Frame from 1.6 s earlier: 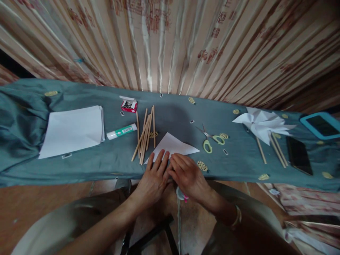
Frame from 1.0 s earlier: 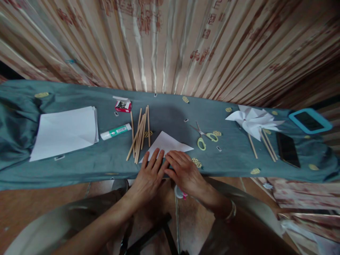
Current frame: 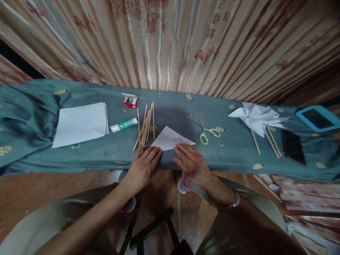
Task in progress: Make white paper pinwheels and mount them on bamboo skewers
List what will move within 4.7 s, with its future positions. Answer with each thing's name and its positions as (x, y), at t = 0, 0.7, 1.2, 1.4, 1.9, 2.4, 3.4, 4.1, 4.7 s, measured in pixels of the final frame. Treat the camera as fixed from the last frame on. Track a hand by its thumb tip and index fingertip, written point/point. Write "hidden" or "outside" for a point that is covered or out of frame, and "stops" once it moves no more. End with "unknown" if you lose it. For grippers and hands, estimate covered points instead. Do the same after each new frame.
creased white paper square: (170, 140) (168, 141) (168, 141) (168, 141) (168, 140) (177, 144) (184, 145) (178, 147) (175, 148)
left hand: (157, 164)/(163, 152) (143, 167)/(148, 157) (144, 165)/(149, 157) (150, 163)/(155, 152) (163, 169)/(171, 156) (168, 168)/(175, 156) (173, 167)/(182, 156) (172, 171)/(181, 159) (174, 173)/(181, 161)
right hand: (173, 159)/(172, 150) (179, 157)/(178, 149) (185, 152)/(186, 147) (185, 151)/(187, 148) (189, 143)/(190, 139) (191, 149)/(189, 141) (201, 156)/(195, 157) (178, 143)/(175, 145) (173, 142)/(168, 138)

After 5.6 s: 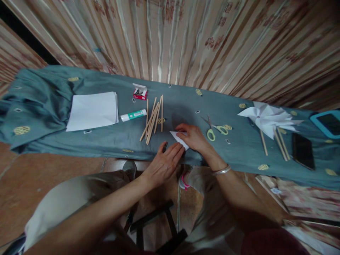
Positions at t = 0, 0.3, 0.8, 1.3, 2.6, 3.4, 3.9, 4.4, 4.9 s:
right hand: (178, 134)/(174, 130) (178, 134)/(174, 130) (178, 134)/(174, 130) (179, 133)/(174, 130) (192, 150)/(182, 146) (194, 156)/(182, 149) (194, 156)/(181, 149) (191, 159)/(182, 150) (192, 162)/(184, 152)

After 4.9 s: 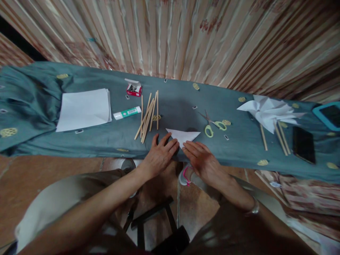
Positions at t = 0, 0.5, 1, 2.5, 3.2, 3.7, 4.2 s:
creased white paper square: (183, 137) (183, 137) (183, 138) (183, 136) (162, 117) (159, 121) (166, 128)
left hand: (172, 156)/(179, 144) (171, 158)/(181, 148) (171, 159)/(182, 149) (172, 147)/(171, 124) (155, 118)/(166, 121) (160, 124)/(162, 120) (171, 126)/(167, 129)
right hand: (189, 159)/(180, 149) (191, 156)/(183, 147) (194, 152)/(186, 145) (194, 134)/(191, 124) (178, 128)/(173, 127) (183, 121)/(180, 125) (188, 120)/(182, 122)

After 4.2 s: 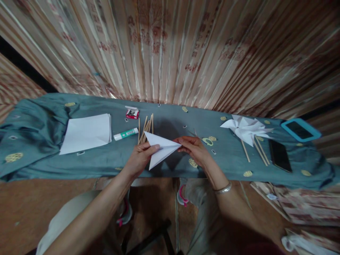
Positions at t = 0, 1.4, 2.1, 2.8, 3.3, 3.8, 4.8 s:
creased white paper square: (161, 148) (162, 156) (161, 155) (163, 141) (161, 139) (154, 138) (156, 142)
left hand: (164, 147)/(162, 149) (166, 155)/(165, 153) (164, 157)/(163, 154) (161, 153)/(155, 136) (161, 154)/(156, 141) (144, 137)/(146, 146) (143, 140)/(150, 139)
right hand: (178, 141)/(174, 142) (173, 150)/(174, 152) (172, 149)/(173, 153) (166, 147)/(168, 153) (164, 143)/(165, 149) (166, 142)/(168, 148) (171, 149)/(169, 152)

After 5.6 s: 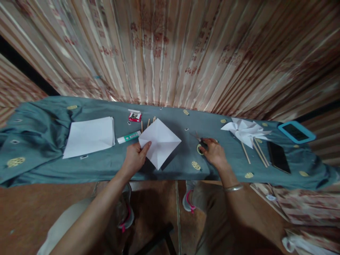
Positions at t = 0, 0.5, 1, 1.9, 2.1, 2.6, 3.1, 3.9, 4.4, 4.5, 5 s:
creased white paper square: (159, 142) (158, 131) (165, 128) (140, 120) (146, 120) (152, 121) stops
green-handled scissors: (201, 142) (199, 143) (190, 135) (167, 156) (167, 157) (167, 155) (167, 154) stops
left hand: (153, 145)/(148, 155) (153, 140)/(151, 138) (157, 138)/(155, 135) (147, 131)/(143, 126) (152, 132)/(146, 126) (155, 134)/(150, 127) (156, 135)/(151, 130) (155, 134)/(149, 127) stops
right hand: (202, 146)/(203, 139) (202, 148)/(201, 143) (177, 141)/(182, 133) (162, 167)/(160, 159) (162, 167)/(159, 162) (161, 163)/(160, 160) (160, 162)/(159, 159) stops

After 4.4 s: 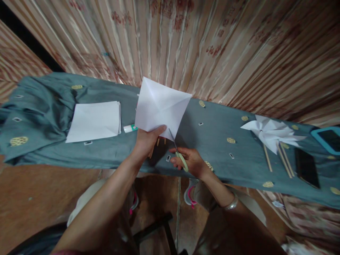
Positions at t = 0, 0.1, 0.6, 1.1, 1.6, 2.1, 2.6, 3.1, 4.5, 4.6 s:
creased white paper square: (161, 109) (161, 109) (161, 109) (161, 109) (166, 114) (166, 113) (168, 115) (169, 116) stops
left hand: (166, 126)/(159, 118) (166, 126)/(160, 118) (166, 125)/(160, 117) (165, 124)/(160, 118) (170, 129)/(164, 122) (170, 129)/(164, 123) (170, 131)/(165, 124) (172, 132)/(167, 127) (166, 126)/(165, 122) (166, 126)/(165, 122)
right hand: (168, 161)/(168, 154) (168, 161)/(168, 154) (168, 161)/(169, 156) (167, 160)/(170, 156) (168, 159)/(169, 153) (168, 158)/(170, 153) (169, 159)/(170, 154) (169, 157)/(169, 155) (169, 156)/(173, 159) (169, 156)/(173, 158)

